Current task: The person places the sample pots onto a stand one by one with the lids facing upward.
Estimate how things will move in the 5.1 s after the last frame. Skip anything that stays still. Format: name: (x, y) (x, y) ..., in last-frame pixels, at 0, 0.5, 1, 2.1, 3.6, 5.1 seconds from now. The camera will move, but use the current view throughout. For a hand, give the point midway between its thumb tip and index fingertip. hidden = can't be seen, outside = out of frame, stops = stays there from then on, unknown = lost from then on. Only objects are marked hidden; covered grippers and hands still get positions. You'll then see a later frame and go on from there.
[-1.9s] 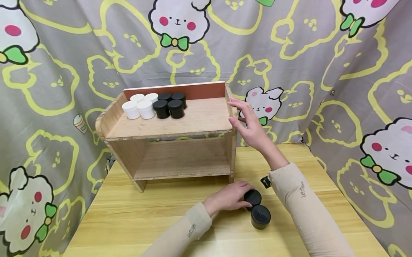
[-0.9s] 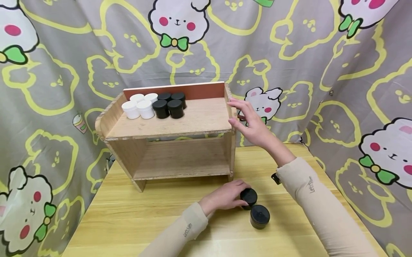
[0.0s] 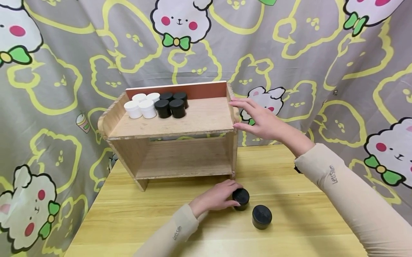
black sample pot: (241, 198) (238, 198) (236, 197) (220, 180) (205, 135) (194, 95)
left hand: (243, 198) (240, 198) (238, 197) (221, 181) (203, 133) (194, 90)

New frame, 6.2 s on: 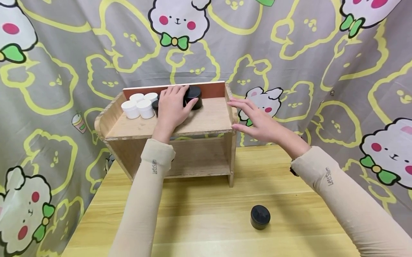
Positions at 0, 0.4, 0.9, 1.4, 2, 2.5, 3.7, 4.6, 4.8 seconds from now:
black sample pot: (260, 216) (260, 216) (260, 216) (260, 216) (260, 216) (260, 216) (260, 216) (252, 216) (248, 213)
left hand: (193, 91) (194, 92) (193, 92) (193, 92) (195, 94) (217, 147) (263, 216) (257, 217) (252, 215)

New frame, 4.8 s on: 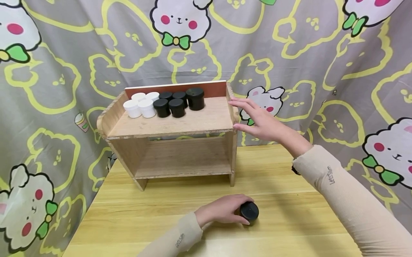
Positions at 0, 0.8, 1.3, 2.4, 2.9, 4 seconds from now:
black sample pot: (249, 213) (236, 192) (232, 184) (206, 123) (195, 106) (195, 106)
left hand: (253, 214) (241, 193) (236, 184) (207, 120) (197, 102) (197, 100)

